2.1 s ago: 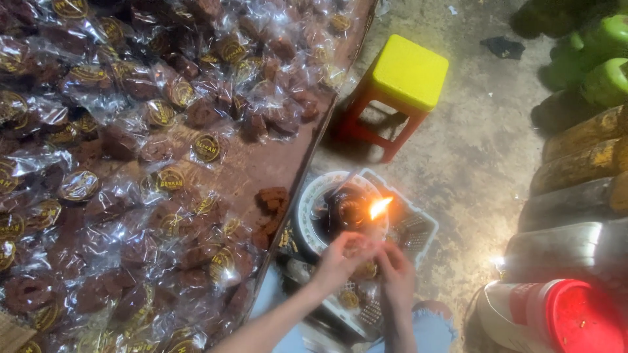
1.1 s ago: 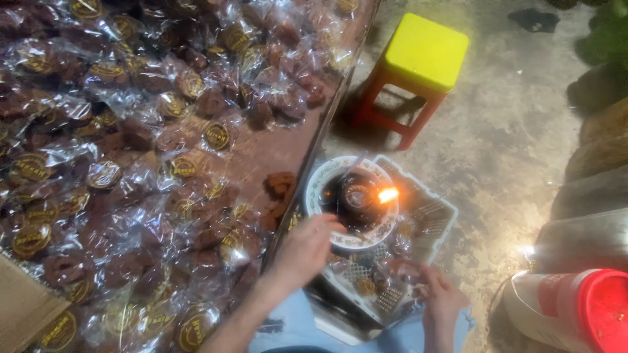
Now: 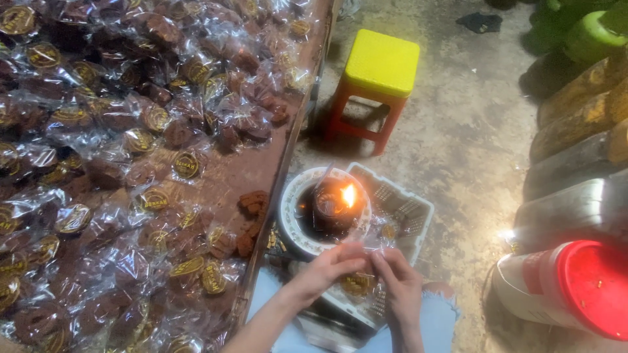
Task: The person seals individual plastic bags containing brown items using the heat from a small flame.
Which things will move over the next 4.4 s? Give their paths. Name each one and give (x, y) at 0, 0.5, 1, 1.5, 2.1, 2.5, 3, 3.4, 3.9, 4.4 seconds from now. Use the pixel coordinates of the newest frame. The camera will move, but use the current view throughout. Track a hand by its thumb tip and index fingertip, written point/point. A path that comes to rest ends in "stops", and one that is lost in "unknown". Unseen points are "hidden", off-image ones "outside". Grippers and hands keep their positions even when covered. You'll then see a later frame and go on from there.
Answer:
clear bag with brown cake: (359, 275) (360, 293) (346, 270) (362, 281) (358, 293) (348, 273) (355, 246) (356, 256) (364, 272) (372, 274)
left hand: (363, 264)/(371, 249) (365, 286)/(372, 281) (326, 232)/(334, 248) (355, 283)/(361, 235) (362, 275)/(364, 277) (337, 237)/(343, 254) (345, 241)/(337, 220) (344, 258)/(349, 241) (357, 273)/(370, 269) (227, 227)/(201, 210)
right hand: (376, 259)/(369, 257) (357, 264)/(348, 256) (358, 255)/(355, 256) (350, 268)/(366, 270) (384, 263)/(385, 240) (365, 259)/(372, 257) (358, 230)/(357, 225) (361, 243)/(358, 240) (371, 253)/(382, 243) (392, 274)/(389, 267)

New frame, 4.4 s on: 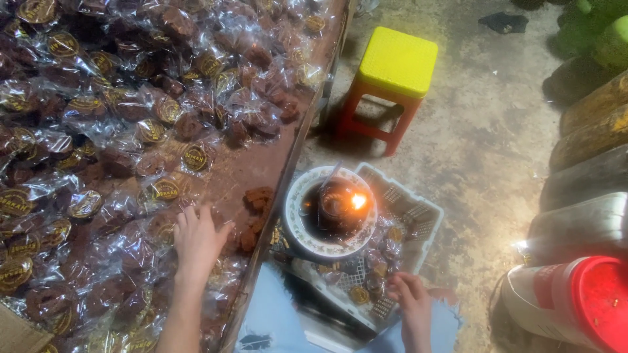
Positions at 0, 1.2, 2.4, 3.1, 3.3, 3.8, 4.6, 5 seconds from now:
clear bag with brown cake: (194, 216) (367, 267) (342, 267) (359, 261) (365, 269) (377, 276) hidden hidden
clear bag with brown cake: (165, 233) (165, 233) (165, 233) (165, 233) (165, 233) (173, 228) (318, 231) (369, 267)
left hand: (232, 224)/(207, 206) (364, 273)/(364, 256) (341, 247)/(344, 244) (354, 259)/(356, 252) (353, 265)/(367, 266) (205, 217)/(179, 196) (310, 229)/(314, 214) (362, 271)/(359, 239)
right hand: (397, 281)/(394, 273) (385, 267)/(385, 264) (343, 265)/(339, 262) (367, 249)/(370, 258) (370, 254)/(381, 254) (408, 284)/(408, 272) (357, 289)/(362, 261) (388, 270)/(383, 267)

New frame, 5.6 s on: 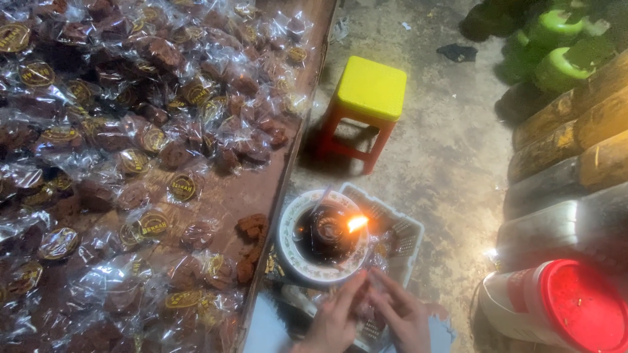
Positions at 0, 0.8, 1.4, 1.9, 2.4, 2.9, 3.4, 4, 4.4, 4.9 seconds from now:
clear bag with brown cake: (364, 299) (340, 294) (352, 276) (402, 290) (388, 282) hidden hidden hidden hidden hidden
clear bag with brown cake: (152, 226) (152, 226) (152, 226) (152, 226) (165, 227) (280, 250) (365, 300) (337, 302) (350, 271) (348, 281)
left hand: (360, 311)/(363, 272) (341, 268)/(339, 255) (345, 277)/(348, 268) (258, 225)/(263, 199) (179, 248)/(179, 231) (286, 254)/(278, 230) (368, 310)/(370, 301) (328, 268)/(338, 289) (339, 267)/(328, 240) (352, 288)/(359, 274)
right hand: (373, 297)/(375, 270) (342, 289)/(337, 288) (360, 271)/(360, 274) (424, 286)/(416, 280) (370, 322)/(364, 313) (359, 312)/(352, 304) (382, 291)/(375, 284) (348, 292)/(359, 277) (357, 256)/(351, 253) (358, 278)/(353, 273)

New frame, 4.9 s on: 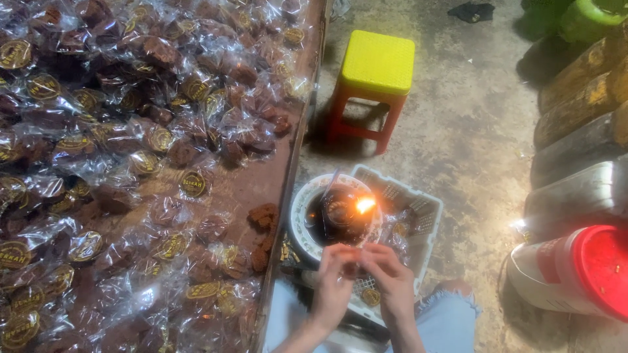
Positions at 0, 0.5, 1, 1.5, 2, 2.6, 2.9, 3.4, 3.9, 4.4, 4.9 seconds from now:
clear bag with brown cake: (357, 267) (400, 278) hidden hidden hidden hidden hidden hidden hidden hidden hidden
clear bag with brown cake: (193, 182) (193, 182) (217, 179) (369, 270) (347, 269) (366, 254) (383, 270) (390, 275) hidden hidden hidden
clear bag with brown cake: (226, 258) (226, 258) (226, 258) (226, 258) (226, 258) (226, 258) (226, 258) (230, 256) (216, 248) (363, 269) (378, 299)
left hand: (359, 272)/(364, 258) (307, 207)/(303, 175) (230, 194)/(215, 181) (371, 243)/(377, 256) (348, 237)/(337, 226) (359, 265)/(359, 248) (366, 283)/(381, 275) (256, 268)/(238, 235) (242, 242)/(217, 253) (367, 264)/(368, 249) (383, 287)/(387, 286)
right hand: (364, 262)/(360, 258) (426, 272)/(427, 257) (393, 304)/(389, 294) (387, 256)/(381, 258) (347, 262)/(343, 256) (372, 243)/(370, 241) (385, 253)/(397, 248) (395, 268)/(392, 261) (373, 284)/(371, 277) (383, 275)/(376, 265) (387, 274)/(385, 275)

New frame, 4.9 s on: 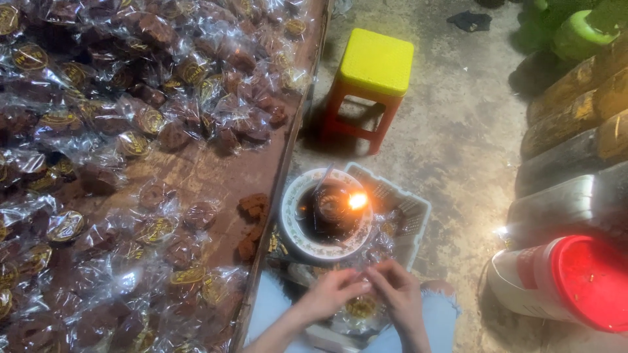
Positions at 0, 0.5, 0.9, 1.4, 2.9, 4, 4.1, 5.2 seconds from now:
clear bag with brown cake: (360, 298) (335, 286) (331, 280) (354, 248) hidden hidden hidden hidden
clear bag with brown cake: (201, 215) (201, 215) (201, 215) (201, 215) (345, 276) (379, 286) (380, 283) (355, 250)
left hand: (366, 286)/(370, 285) (331, 248)/(339, 252) (340, 251)/(336, 252) (354, 267)/(347, 241) (351, 266)/(342, 237) (359, 288)/(376, 265) (360, 290)/(373, 264) (344, 253)/(332, 229)
right hand: (370, 274)/(368, 274) (347, 266)/(360, 275) (337, 272)/(331, 272) (361, 234)/(357, 240) (352, 290)/(348, 262) (388, 281)/(397, 281) (397, 273)/(403, 267) (359, 233)/(352, 231)

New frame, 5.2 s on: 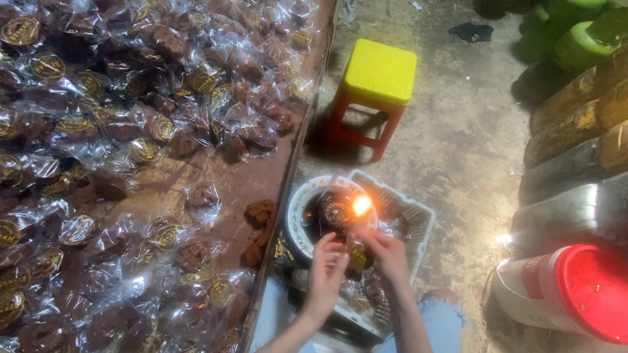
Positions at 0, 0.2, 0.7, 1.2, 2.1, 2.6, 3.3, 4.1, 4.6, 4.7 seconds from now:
clear bag with brown cake: (358, 253) (363, 241) (361, 279) (375, 282) hidden hidden hidden hidden hidden hidden
clear bag with brown cake: (202, 198) (202, 198) (202, 198) (204, 190) (370, 263) (369, 284) (390, 302) (386, 298) (378, 295) (377, 294)
left hand: (348, 255)/(336, 232) (358, 265)/(352, 242) (358, 284)/(368, 286) (227, 201)/(212, 172) (380, 280)/(375, 247) (360, 262)/(365, 266) (384, 317)/(384, 298) (388, 318)/(384, 284) (385, 314)/(391, 296) (385, 313)/(392, 294)
right hand: (362, 235)/(355, 233) (366, 221)/(358, 227) (366, 262)/(380, 266) (410, 276)/(409, 260) (368, 282)/(375, 257) (385, 263)/(380, 264) (397, 282)/(398, 284) (398, 268)/(405, 281) (384, 290)/(383, 288) (390, 292)/(387, 288)

